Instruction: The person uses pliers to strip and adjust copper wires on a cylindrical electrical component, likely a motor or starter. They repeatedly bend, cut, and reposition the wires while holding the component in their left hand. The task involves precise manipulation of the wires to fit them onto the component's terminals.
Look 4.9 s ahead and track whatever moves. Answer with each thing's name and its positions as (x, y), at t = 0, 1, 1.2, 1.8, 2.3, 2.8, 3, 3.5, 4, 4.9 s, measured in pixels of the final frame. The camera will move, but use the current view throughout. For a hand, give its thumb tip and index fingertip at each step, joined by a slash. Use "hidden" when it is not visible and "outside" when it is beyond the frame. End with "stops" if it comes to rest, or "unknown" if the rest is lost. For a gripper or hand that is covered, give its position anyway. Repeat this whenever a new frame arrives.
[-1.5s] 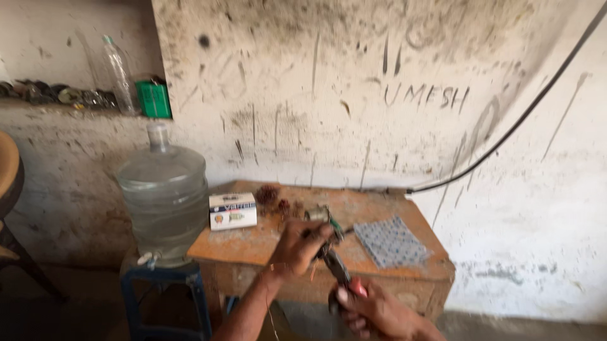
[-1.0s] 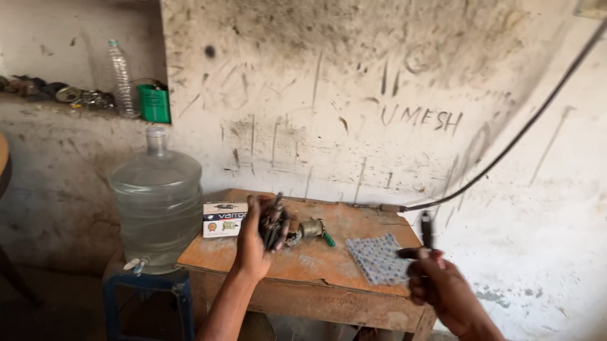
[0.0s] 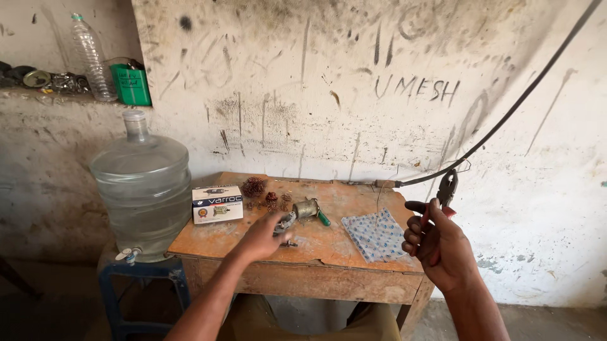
red-handled pliers: (439, 210) (400, 243) (396, 268) stops
motor armature: (281, 232) (254, 259) stops
length of copper wire: (381, 192) (276, 108) (271, 196) (340, 214) (415, 234) (380, 225) (318, 240) (425, 235) (425, 232) (400, 224)
left hand: (292, 234)/(287, 216) (267, 192)/(250, 161) (279, 198)/(259, 163) (349, 265)/(333, 203) (336, 231)/(332, 210) (312, 208)/(325, 206) (284, 192)/(302, 192) (346, 257)/(346, 254) (346, 261)/(342, 257) (319, 213)/(322, 216)
right hand: (436, 201)/(411, 209) (396, 252)/(414, 238) (410, 231)/(433, 214) (351, 257)/(382, 205) (420, 227)/(406, 218) (410, 231)/(393, 221) (420, 223)/(402, 219) (470, 214)/(450, 204) (476, 213)/(452, 203) (397, 254)/(402, 204)

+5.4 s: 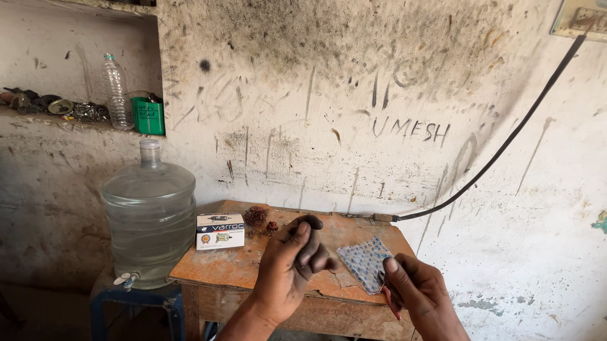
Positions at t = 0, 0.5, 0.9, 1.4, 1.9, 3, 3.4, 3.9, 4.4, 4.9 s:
length of copper wire: (341, 282) (377, 286) (375, 282) (320, 258) (323, 256) (347, 273) (346, 273) (346, 270) (322, 245) (317, 238)
left hand: (302, 228)/(317, 232) (359, 278)/(365, 290) (367, 287)/(358, 285) (311, 228)/(312, 250) (321, 236)/(329, 237) (369, 301)/(358, 274) (356, 283)/(351, 257) (351, 277)/(345, 279) (344, 265)/(332, 259) (326, 245)/(333, 237)
right hand: (389, 254)/(383, 285) (405, 260)/(395, 281) (405, 255)/(388, 269) (357, 280)/(348, 257) (357, 286)/(338, 259) (360, 283)/(356, 269) (358, 290)/(359, 273) (361, 281)/(363, 265) (358, 275)/(349, 257) (347, 282)/(358, 263)

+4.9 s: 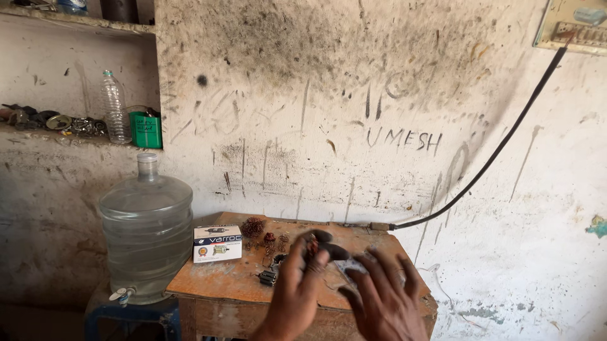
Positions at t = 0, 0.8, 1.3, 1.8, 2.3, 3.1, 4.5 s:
length of copper wire: (314, 247) (354, 284) (333, 269) (324, 260) (312, 256) (322, 258) (308, 255)
left hand: (322, 255)/(329, 246) (368, 318)/(355, 295) (340, 279)/(341, 275) (337, 264)/(339, 265) (316, 251)/(326, 255) (336, 261)/(331, 263) (316, 272)/(311, 272)
right hand: (344, 291)/(354, 272) (373, 284)/(371, 274) (377, 282)/(377, 271) (361, 289)/(356, 269) (330, 312)/(331, 276) (354, 304)/(357, 302) (346, 320)/(352, 319)

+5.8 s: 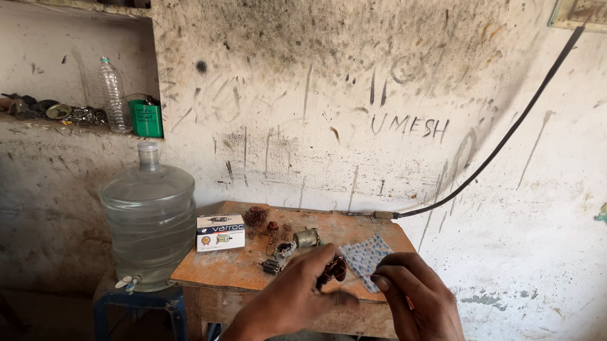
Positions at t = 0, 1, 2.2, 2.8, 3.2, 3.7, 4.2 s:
length of copper wire: (335, 270) (332, 257) (318, 251) (330, 265) (338, 266) (333, 295) (346, 274)
left hand: (360, 304)/(352, 271) (346, 260)/(345, 267) (326, 242)/(334, 247) (331, 246)/(339, 258) (347, 271)/(356, 267) (351, 310)/(342, 246) (348, 293)/(349, 259)
right hand: (380, 276)/(377, 275) (381, 273)/(383, 255) (342, 294)/(347, 280) (343, 300)/(337, 292) (363, 302)/(367, 286) (350, 316)/(336, 283) (370, 283)/(370, 275)

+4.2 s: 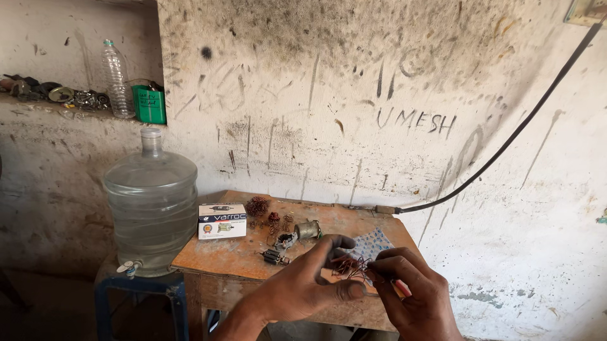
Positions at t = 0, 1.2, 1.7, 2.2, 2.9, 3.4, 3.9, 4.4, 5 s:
length of copper wire: (349, 267) (361, 274) (358, 265) (361, 279) (362, 277) (354, 276) (349, 265) (352, 265) (348, 262)
left hand: (352, 287)/(352, 253) (356, 271)/(356, 261) (360, 272)/(358, 260) (359, 298)/(370, 260) (369, 293)/(372, 257) (370, 287)/(362, 268) (358, 273)/(360, 253) (363, 280)/(361, 259) (356, 274)/(349, 268)
right hand: (373, 277)/(373, 269) (359, 290)/(360, 259) (372, 277)/(366, 265) (382, 273)/(375, 268) (389, 268)/(380, 263) (387, 269)/(375, 262) (371, 286)/(369, 259) (374, 278)/(370, 267) (370, 274)/(366, 266)

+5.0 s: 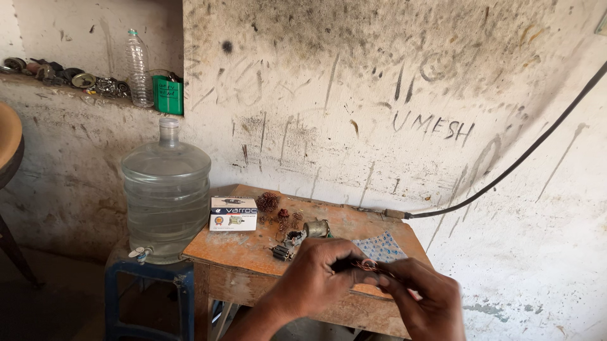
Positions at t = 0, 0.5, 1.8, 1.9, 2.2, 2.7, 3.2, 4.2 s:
red-handled pliers: (403, 300) (403, 300) (403, 286) (404, 287) (407, 286) (485, 240) (413, 264) (414, 277)
motor armature: (282, 253) (282, 253) (345, 220) (347, 220) (351, 220) (346, 222) (354, 232) (369, 247)
length of copper wire: (365, 265) (252, 240) (279, 225) stops
left hand: (371, 278)/(364, 272) (256, 245)/(245, 236) (339, 230)/(347, 223) (339, 228)/(349, 222) (349, 237)/(355, 213) (355, 246)/(351, 210) (361, 260)/(358, 222) (367, 275)/(372, 237)
right hand: (384, 279)/(380, 271) (398, 266)/(393, 252) (395, 288)/(412, 297) (397, 291)/(412, 302) (406, 288)/(415, 297) (463, 249)/(459, 242) (419, 272)/(417, 230) (423, 285)/(432, 240)

